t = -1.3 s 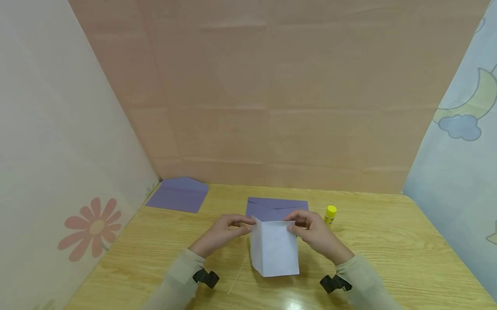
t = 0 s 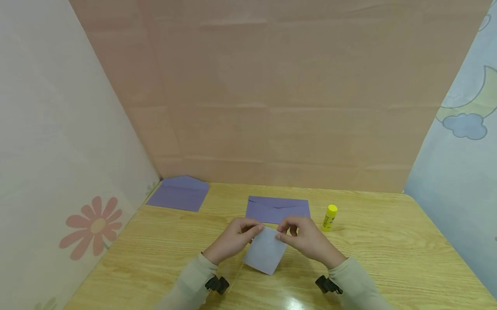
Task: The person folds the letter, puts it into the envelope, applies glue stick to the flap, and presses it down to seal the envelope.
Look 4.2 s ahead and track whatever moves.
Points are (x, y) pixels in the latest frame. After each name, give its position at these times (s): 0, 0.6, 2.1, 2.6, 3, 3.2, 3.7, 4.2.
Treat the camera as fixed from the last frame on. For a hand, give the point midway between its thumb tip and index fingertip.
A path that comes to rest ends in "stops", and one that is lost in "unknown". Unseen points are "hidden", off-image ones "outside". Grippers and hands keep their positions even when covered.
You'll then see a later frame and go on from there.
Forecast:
white folded letter: (266, 250) (263, 250) (271, 239) (270, 228) (266, 222) (268, 216) (268, 219) (274, 235)
left hand: (269, 233) (268, 235) (250, 234) (251, 231) (249, 231) (251, 235) (249, 236) (245, 237)
right hand: (280, 239) (279, 237) (288, 224) (290, 230) (289, 228) (291, 226) (290, 223) (291, 229)

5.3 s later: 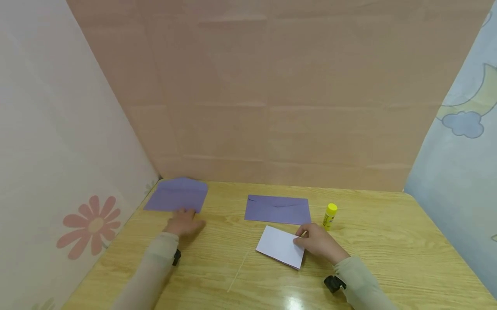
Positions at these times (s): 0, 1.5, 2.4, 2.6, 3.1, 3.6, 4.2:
white folded letter: (282, 247) (283, 249) (284, 250) (284, 250) (283, 248) (281, 220) (272, 204)
purple envelope: (178, 196) (208, 233) (212, 233) (213, 234) (215, 235) (228, 237) (247, 243)
left hand: (201, 219) (239, 264) (209, 244) (210, 244) (214, 245) (226, 246) (245, 250)
right hand: (300, 243) (302, 245) (302, 246) (302, 246) (301, 242) (302, 222) (291, 216)

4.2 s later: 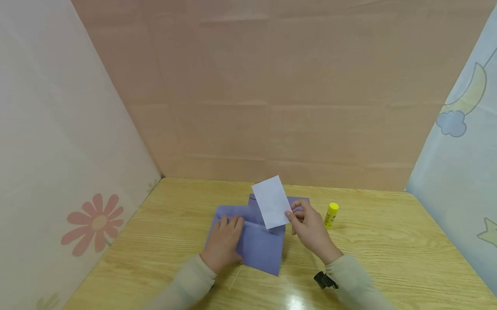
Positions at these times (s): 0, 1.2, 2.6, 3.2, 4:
white folded letter: (273, 202) (263, 221) (258, 223) (270, 203) (276, 206)
purple envelope: (248, 241) (258, 243) (259, 242) (266, 220) (267, 218)
left hand: (246, 249) (255, 247) (257, 246) (245, 232) (247, 228)
right hand: (292, 215) (282, 229) (274, 235) (288, 220) (281, 228)

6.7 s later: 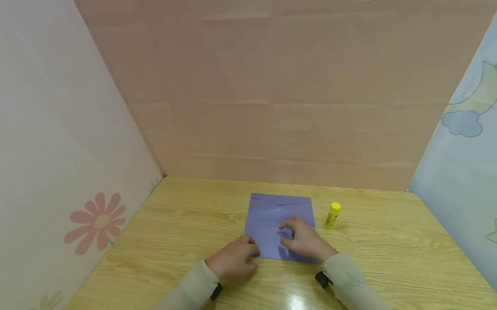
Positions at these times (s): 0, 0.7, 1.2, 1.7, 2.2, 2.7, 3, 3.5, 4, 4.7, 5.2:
yellow glue stick: (332, 217) (332, 217) (332, 217) (331, 217) (325, 217) (293, 226) (277, 234) (273, 235) stops
yellow glue stick cap: (335, 207) (335, 207) (335, 207) (334, 207) (328, 204) (288, 209) (270, 217) (268, 215) stops
left hand: (262, 266) (264, 265) (264, 264) (263, 261) (265, 254) (276, 225) (278, 220) stops
right hand: (284, 238) (317, 208) (341, 203) (339, 220) (331, 221) (295, 230) (276, 239) (273, 241) (272, 240) (269, 237) (271, 242)

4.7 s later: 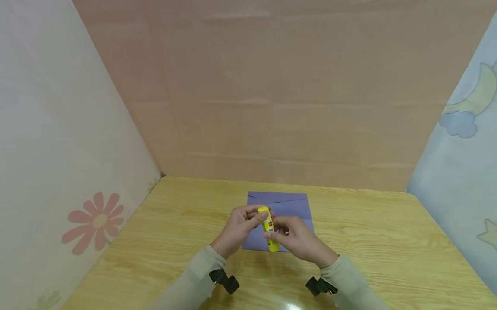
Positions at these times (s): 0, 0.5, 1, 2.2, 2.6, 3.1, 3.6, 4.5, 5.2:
yellow glue stick: (269, 230) (269, 233) (271, 234) (271, 236) (281, 227) (285, 221) (278, 215) (249, 214) (260, 217)
yellow glue stick cap: (264, 211) (265, 213) (267, 214) (246, 204) (232, 213) (227, 221) stops
left hand: (275, 215) (276, 217) (276, 217) (255, 205) (237, 217) (230, 226) (246, 239) (260, 259) (259, 259)
right hand: (268, 237) (269, 242) (270, 243) (271, 241) (279, 230) (287, 224) (279, 218) (249, 218) (261, 222)

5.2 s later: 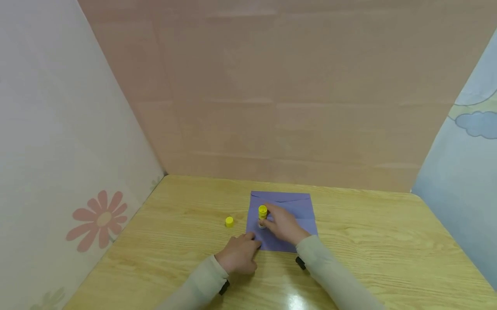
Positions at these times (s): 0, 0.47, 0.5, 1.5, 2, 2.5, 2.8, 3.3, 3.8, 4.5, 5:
yellow glue stick: (262, 217) (277, 218) (278, 218) (308, 217) (320, 212) (319, 211) (314, 210) (307, 213) (292, 224) (292, 226) (292, 229)
yellow glue stick cap: (229, 221) (229, 221) (229, 221) (229, 221) (229, 221) (230, 220) (230, 219) (232, 214) (265, 218) (271, 222) (272, 226)
left hand: (262, 259) (261, 259) (261, 259) (260, 258) (261, 256) (244, 223) (236, 222) (239, 215) (267, 219) (273, 223) (275, 226)
right hand: (263, 222) (279, 223) (280, 223) (311, 221) (322, 215) (324, 214) (322, 214) (313, 217) (294, 225) (292, 230) (291, 233)

